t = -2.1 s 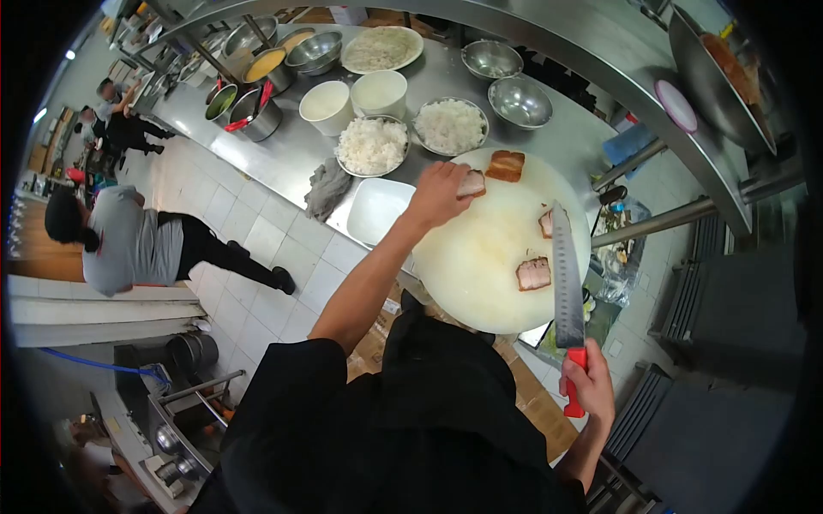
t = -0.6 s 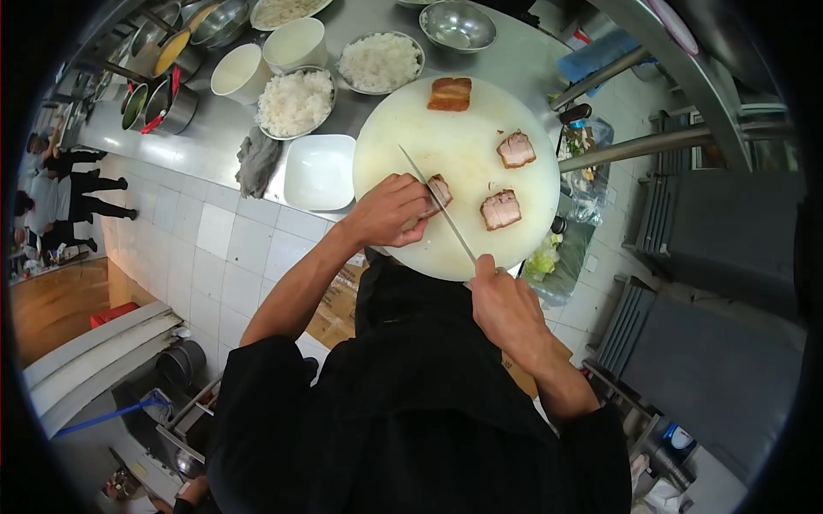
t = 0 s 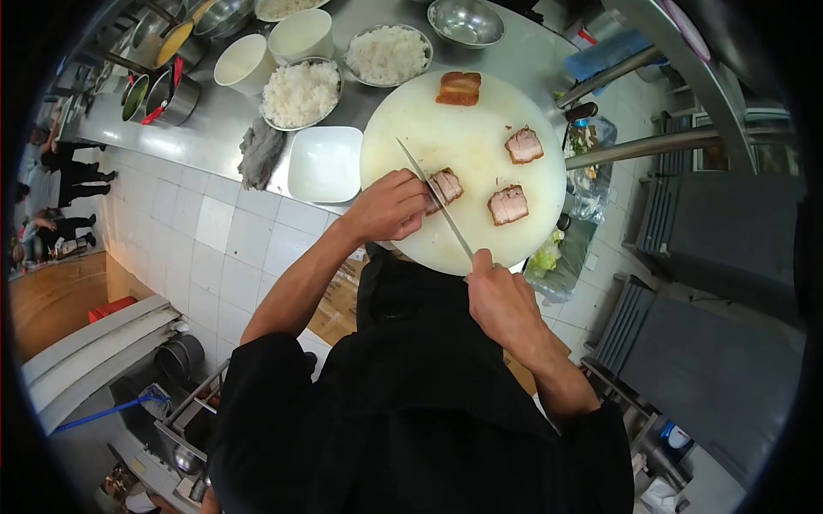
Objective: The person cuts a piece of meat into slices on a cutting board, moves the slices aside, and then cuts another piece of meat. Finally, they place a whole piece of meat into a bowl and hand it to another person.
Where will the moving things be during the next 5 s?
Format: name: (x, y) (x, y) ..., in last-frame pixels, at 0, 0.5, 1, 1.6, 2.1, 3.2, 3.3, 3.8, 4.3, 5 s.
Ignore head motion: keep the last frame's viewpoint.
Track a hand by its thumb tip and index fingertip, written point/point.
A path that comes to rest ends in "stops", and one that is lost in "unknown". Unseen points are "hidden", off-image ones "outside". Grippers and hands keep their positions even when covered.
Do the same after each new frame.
red-handled knife: (450, 221) (477, 189) (568, 236) (583, 246) (583, 251) (584, 231) (585, 235) (584, 238) (533, 216) (454, 203)
pale pork belly piece: (440, 190) (439, 188) (439, 188) (448, 188) (473, 148) stops
browned pork belly piece: (458, 89) (458, 89) (458, 89) (458, 89) (458, 89) (395, 149) (396, 149) (389, 147) (418, 178) (426, 180)
left hand: (414, 211)/(424, 204) (397, 214)/(408, 202) (448, 219)/(434, 156) (446, 224)/(467, 164) (461, 162)/(496, 140) (469, 176)/(455, 124) (471, 179)/(457, 133) (450, 160)/(451, 135) (415, 200)/(403, 163) (416, 195)/(426, 183)
right hand: (474, 278)/(487, 275) (492, 251)/(505, 244) (557, 286)/(567, 283) (571, 291)/(581, 296) (571, 302)/(581, 308) (578, 291)/(583, 275) (577, 295)/(582, 279) (577, 295)/(582, 280) (540, 272)/(541, 253) (483, 252)/(487, 243)

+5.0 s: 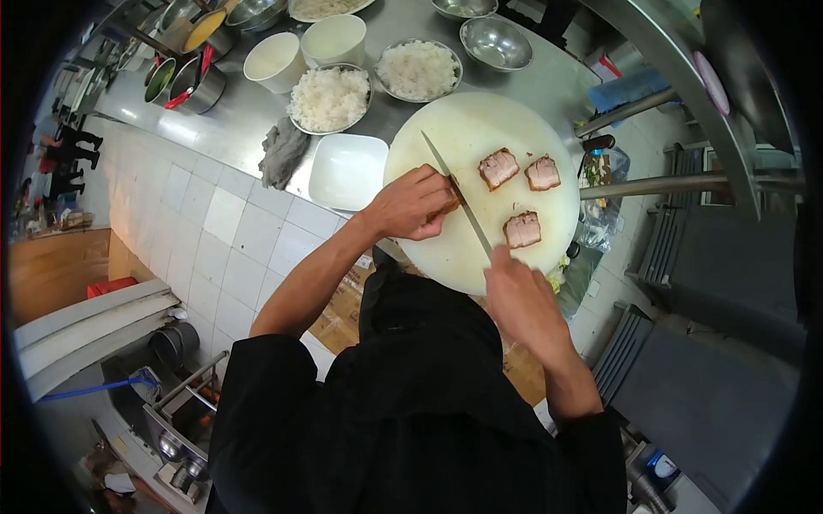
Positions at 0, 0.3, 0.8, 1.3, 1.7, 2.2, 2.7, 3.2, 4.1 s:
red-handled knife: (475, 225) (481, 235) (470, 221) (511, 216) (468, 216) (455, 197) (471, 223) (479, 203) (457, 213)
left hand: (437, 213)/(449, 202) (437, 212)/(448, 200) (437, 215)/(444, 201) (271, 156)/(258, 143) (378, 196)/(376, 183) (435, 216)/(446, 205) (433, 213)/(441, 200) (340, 177)/(334, 161) (429, 217)/(439, 205)
right hand: (497, 274)/(502, 266) (502, 277)/(512, 274) (489, 268)/(503, 267) (524, 280)/(532, 263) (494, 271)/(505, 263) (488, 242)/(489, 234) (494, 263)/(506, 260) (491, 251)/(500, 244) (479, 267)/(483, 259)

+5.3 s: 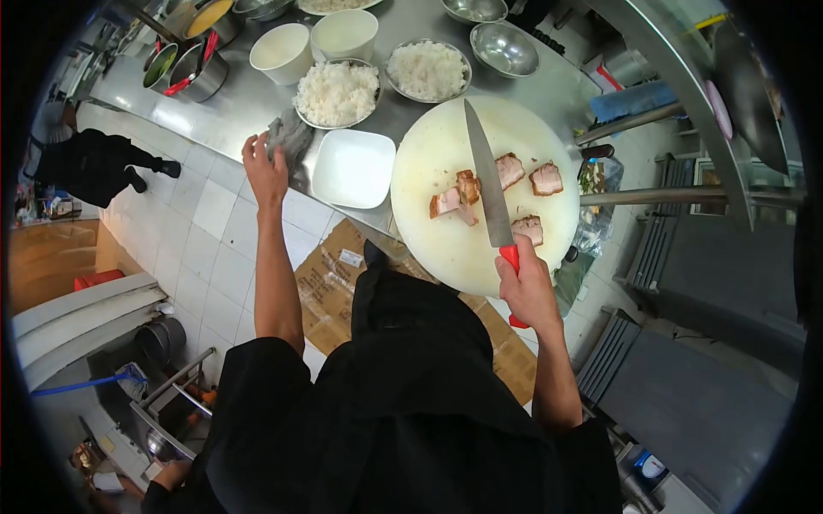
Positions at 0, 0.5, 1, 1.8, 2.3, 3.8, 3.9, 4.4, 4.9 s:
red-handled knife: (495, 211) (531, 224) (588, 316) (582, 329) (586, 263) (585, 227) (577, 214) (585, 176) (595, 165)
wide cleaver with dark wooden handle: (594, 152) (594, 152) (594, 152) (594, 152) (594, 152) (657, 164) (650, 180) (659, 240) (644, 280)
left hand: (273, 145)/(266, 133) (425, 221)/(436, 185) (437, 208)/(428, 191) (429, 201)/(418, 171) (383, 198)/(374, 169) (584, 292)/(605, 282) (580, 273)/(591, 262) (607, 213)/(608, 207) (551, 232)/(564, 226)
right hand: (498, 261)/(504, 244) (540, 263)/(533, 252) (588, 355)/(586, 341) (583, 353)/(579, 348) (594, 276)/(591, 277) (666, 148)/(662, 153) (687, 176)/(680, 179) (644, 278)/(648, 262) (616, 303)/(626, 292)

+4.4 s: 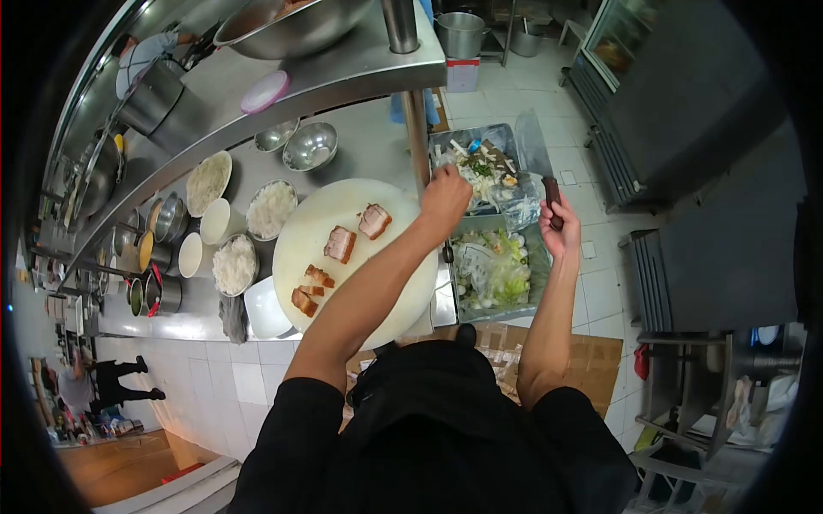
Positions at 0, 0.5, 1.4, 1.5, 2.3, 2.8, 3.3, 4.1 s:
red-handled knife: (432, 177) (426, 157) stops
wide cleaver with dark wooden handle: (538, 157) (560, 204) (358, 288) (335, 282) (260, 288) (281, 289) (387, 277) (473, 229)
left hand: (453, 191)/(451, 185) (331, 274)/(346, 259) (308, 315)/(296, 300) (302, 316)/(290, 305) (307, 308)/(299, 300) (308, 308)/(301, 300) (296, 316)/(291, 306) (263, 330)/(261, 321)
right hand: (552, 203)/(550, 185) (546, 251)/(552, 231) (389, 327)/(388, 316) (369, 320)/(371, 307) (288, 295)/(291, 283) (314, 298)/(316, 288) (432, 320)/(428, 307) (494, 231)/(483, 209)

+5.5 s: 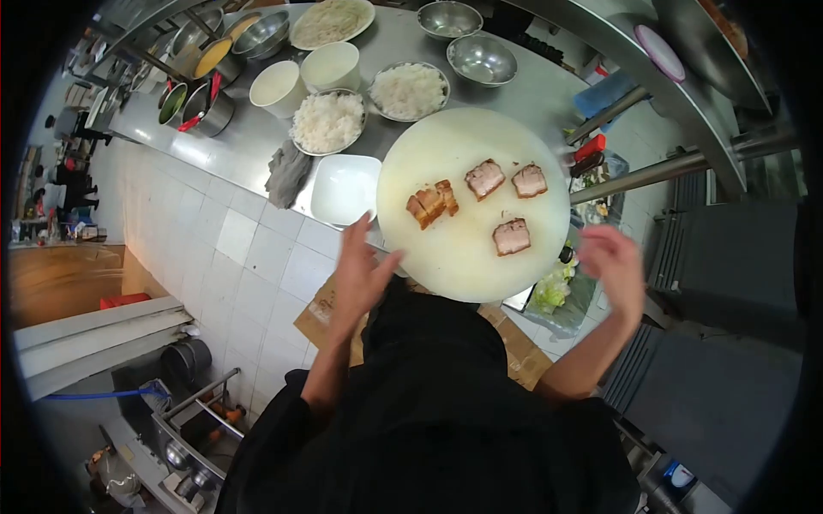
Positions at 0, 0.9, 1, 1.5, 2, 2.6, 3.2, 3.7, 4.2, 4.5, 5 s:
browned pork belly piece: (432, 203) (435, 201) (455, 187) (488, 177) (517, 223) (516, 232) (541, 174) (461, 166) (346, 192) (345, 192) (353, 193)
left hand: (398, 253)/(371, 214) (434, 227)/(430, 182) (453, 216)/(448, 171) (486, 201)/(472, 156) (506, 246)/(500, 192) (502, 259)/(503, 215) (524, 203)/(528, 151) (449, 198)/(432, 141) (355, 198)/(356, 181) (347, 213)/(333, 188) (328, 205)/(330, 203)
right hand: (587, 244)/(580, 231) (457, 208)/(445, 179) (478, 192)/(463, 162) (511, 180)/(485, 142) (540, 231)/(524, 185) (522, 255)/(532, 206) (546, 197)/(559, 141) (470, 189)/(472, 128) (354, 204)/(357, 175) (355, 191)/(354, 166) (365, 135)/(370, 130)

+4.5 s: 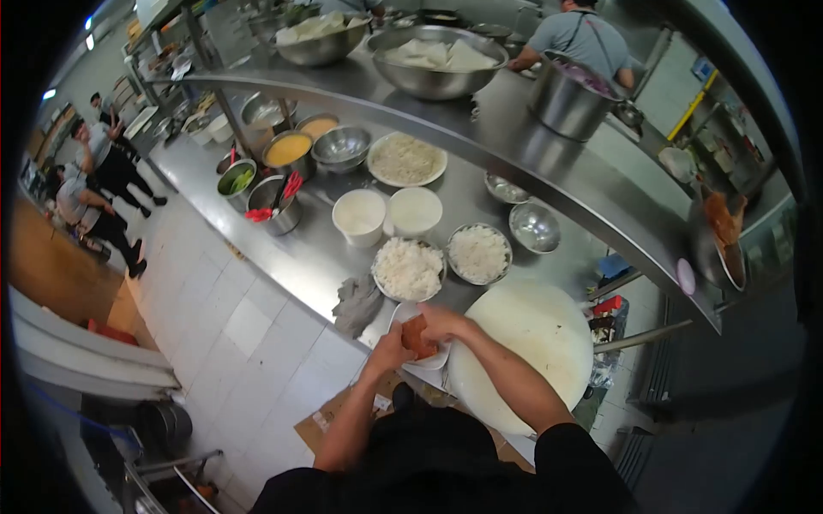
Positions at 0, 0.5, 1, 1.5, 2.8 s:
browned pork belly piece: (418, 337) (419, 336) (350, 345) (226, 314) (192, 166)
white square dish: (418, 335) (421, 334) (357, 344) (236, 315) (192, 167)
left hand: (416, 354)/(402, 328) (391, 341)/(390, 338) (329, 352)/(334, 351) (226, 330)/(233, 332) (192, 194)/(198, 193)
right hand: (425, 337)/(421, 311) (450, 293)/(452, 288) (385, 237)/(384, 234) (264, 274)/(268, 270) (195, 216)/(200, 216)

